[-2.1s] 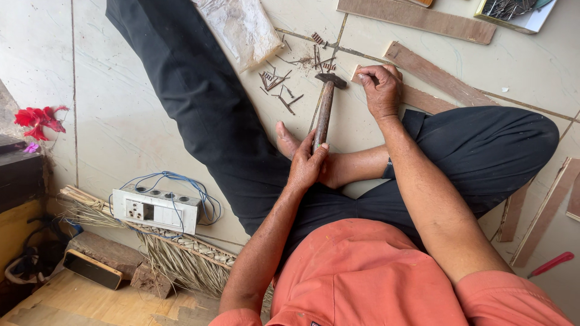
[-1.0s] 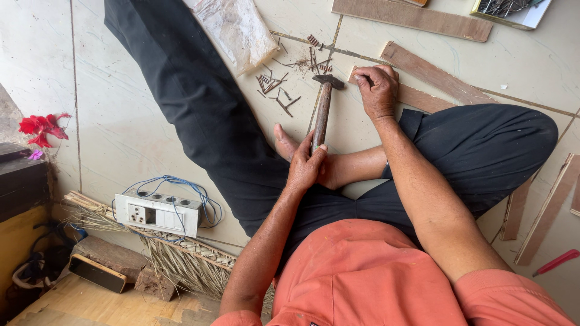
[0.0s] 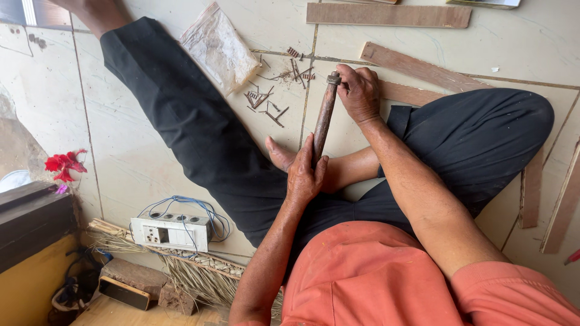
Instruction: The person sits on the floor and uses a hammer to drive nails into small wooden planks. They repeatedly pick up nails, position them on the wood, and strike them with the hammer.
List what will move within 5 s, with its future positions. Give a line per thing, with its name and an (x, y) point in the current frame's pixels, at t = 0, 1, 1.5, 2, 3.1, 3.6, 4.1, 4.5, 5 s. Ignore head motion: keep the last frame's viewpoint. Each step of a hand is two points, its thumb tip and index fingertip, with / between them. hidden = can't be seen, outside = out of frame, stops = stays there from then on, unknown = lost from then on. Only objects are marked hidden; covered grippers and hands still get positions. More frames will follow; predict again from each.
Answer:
hammer with wooden handle: (324, 118) (315, 111) (317, 114) (323, 105) (318, 108) (306, 131) stops
thin plywood strip: (401, 93) (401, 93) (401, 93) (401, 93) (401, 93) (402, 89) (422, 80) (443, 39) (448, 34)
thin plywood strip: (429, 72) (429, 72) (429, 72) (429, 72) (429, 72) (429, 72) (440, 65) (451, 58) (451, 58)
left hand: (325, 158)/(309, 134) (319, 149)/(303, 127) (321, 151)/(304, 130) (323, 146)/(308, 124) (316, 148)/(304, 129) (311, 158)/(307, 146) (310, 154)/(308, 143) stops
right hand: (342, 83)/(340, 67) (337, 82)/(338, 68) (342, 90)/(349, 68) (342, 88)/(349, 67) (342, 87)/(347, 67) (361, 90)/(365, 66) (389, 72)/(379, 59) (383, 57)/(378, 45) (404, 39)/(393, 25)

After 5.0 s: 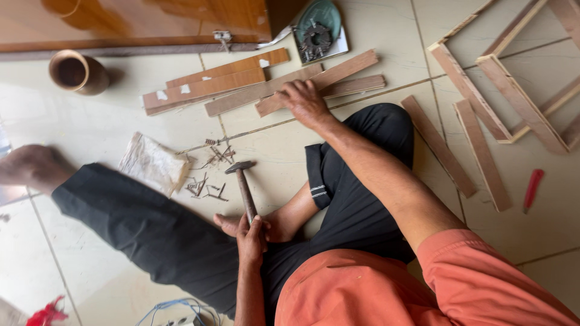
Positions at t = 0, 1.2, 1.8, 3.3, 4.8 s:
thin plywood strip: (317, 82) (326, 81) (328, 87) (328, 82) (328, 82)
thin plywood strip: (439, 147) (439, 147) (439, 147) (435, 152) (446, 115)
thin plywood strip: (483, 155) (483, 155) (483, 155) (483, 155) (457, 105)
right hand: (290, 98)/(276, 92) (295, 109)/(286, 77) (302, 100)/(293, 85) (424, 159)/(438, 142) (430, 113)/(445, 94)

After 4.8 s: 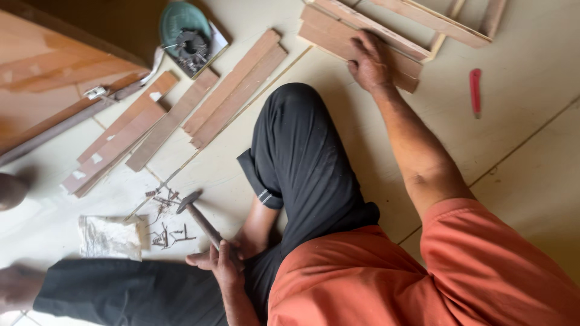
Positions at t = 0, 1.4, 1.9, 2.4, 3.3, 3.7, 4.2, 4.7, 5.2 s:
hammer with wooden handle: (207, 227) (205, 221) (202, 221) (197, 221) (194, 219) (198, 215) (205, 225) (233, 223) (234, 224)
thin plywood strip: (357, 57) (275, 52) (242, 152) (242, 144) (232, 143) (232, 144) (232, 144) (236, 149) (236, 149)
thin plywood strip: (362, 42) (269, 34) (229, 148) (230, 138) (221, 135) (222, 135) (223, 133) (225, 139) (225, 139)
left hand: (223, 242)/(223, 234) (230, 230)/(233, 228) (226, 225)/(227, 220) (226, 219)/(213, 216) (219, 218)/(213, 209) (221, 215)/(216, 205) (230, 223)/(229, 213) (247, 225)/(245, 221) (178, 230)/(175, 230)
right hand: (345, 60)/(349, 34) (297, 62)/(265, 33) (250, 152)/(218, 156) (249, 142)/(217, 138) (245, 145)/(217, 142) (243, 145)/(214, 143) (246, 143)/(214, 134) (252, 143)/(221, 135) (234, 158)/(217, 144)

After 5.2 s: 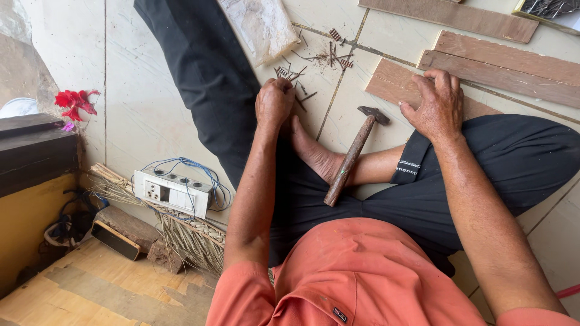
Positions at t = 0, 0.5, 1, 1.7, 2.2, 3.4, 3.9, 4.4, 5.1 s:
small metal nail: hidden hidden hidden hidden (289, 77) (302, 85) (350, 122) (387, 86) (397, 59)
left hand: (292, 88)/(289, 85) (292, 80)/(289, 74) (277, 79)/(273, 75) (293, 91)/(286, 90) (290, 88)/(287, 87) (317, 97)/(318, 102) (352, 124)/(348, 120) (349, 141)/(343, 128) (344, 156)/(342, 146)
right hand: (403, 107)/(415, 81) (406, 99)/(412, 83) (407, 97)/(411, 84) (407, 94)/(409, 84) (400, 97)/(399, 88) (381, 109)/(380, 97) (360, 130)/(359, 124) (381, 86)/(381, 91) (393, 58)/(392, 54)

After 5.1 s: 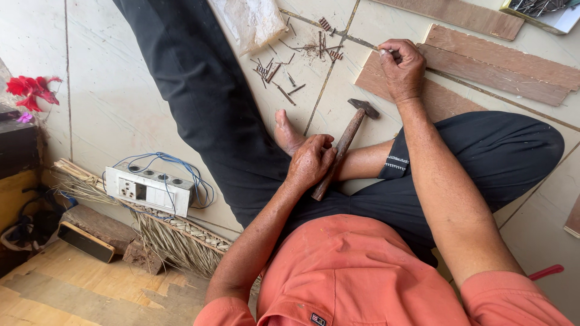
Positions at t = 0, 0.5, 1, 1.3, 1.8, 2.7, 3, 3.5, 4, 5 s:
hammer with wooden handle: (343, 146) (343, 146) (344, 145) (344, 144) (343, 145) (355, 92) (358, 87) (353, 87) (362, 91) (313, 141)
left hand: (333, 150)/(330, 140) (333, 150)/(331, 142) (341, 177)/(335, 143) (339, 176)/(335, 142) (343, 170)/(332, 145) (346, 124)/(333, 101) (344, 124)/(334, 98) (340, 124)/(330, 100) (342, 127)/(334, 99) (313, 167)/(307, 150)
right hand: (381, 51)/(381, 47) (378, 50)/(377, 49) (376, 51)/(376, 49) (375, 51)/(375, 50) (373, 52)/(373, 50) (368, 55)/(376, 35) (365, 56)/(376, 37) (369, 59)/(380, 32) (379, 61)/(391, 25) (335, 76)/(334, 68)

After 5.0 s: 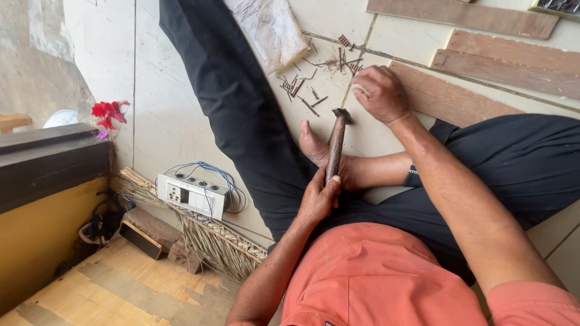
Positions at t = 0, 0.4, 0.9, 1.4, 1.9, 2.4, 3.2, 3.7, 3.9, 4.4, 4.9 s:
hammer with wooden handle: (335, 150) (335, 146) (334, 145) (335, 143) (336, 142) (336, 142) (336, 142) (336, 142) (336, 142) (364, 114) (365, 113)
thin plywood strip: (455, 92) (455, 92) (455, 92) (455, 92) (455, 92) (455, 92) (455, 92) (455, 92) (461, 93) (474, 90) (476, 91)
small metal nail: hidden (310, 58) (342, 73) (401, 78) (396, 82) (396, 81) (398, 73) (397, 72) (395, 74) hidden hidden
left hand: (337, 176)/(332, 159) (337, 172)/(333, 155) (336, 169)/(337, 156) (340, 168)/(336, 151) (341, 168)/(337, 151) (341, 168)/(336, 152) (342, 168)/(336, 152) (342, 168)/(336, 151) (343, 169)/(335, 152) (363, 150)/(350, 123) (361, 150)/(348, 123)
right hand: (358, 88)/(356, 80) (321, 63)/(324, 70) (345, 75)/(343, 72) (397, 77)/(398, 74) (393, 80)/(394, 77) (395, 78)/(395, 76) (397, 72)/(398, 68) (396, 71)/(397, 69) (394, 73)/(395, 69) (389, 78)/(392, 65) (386, 78)/(392, 64)

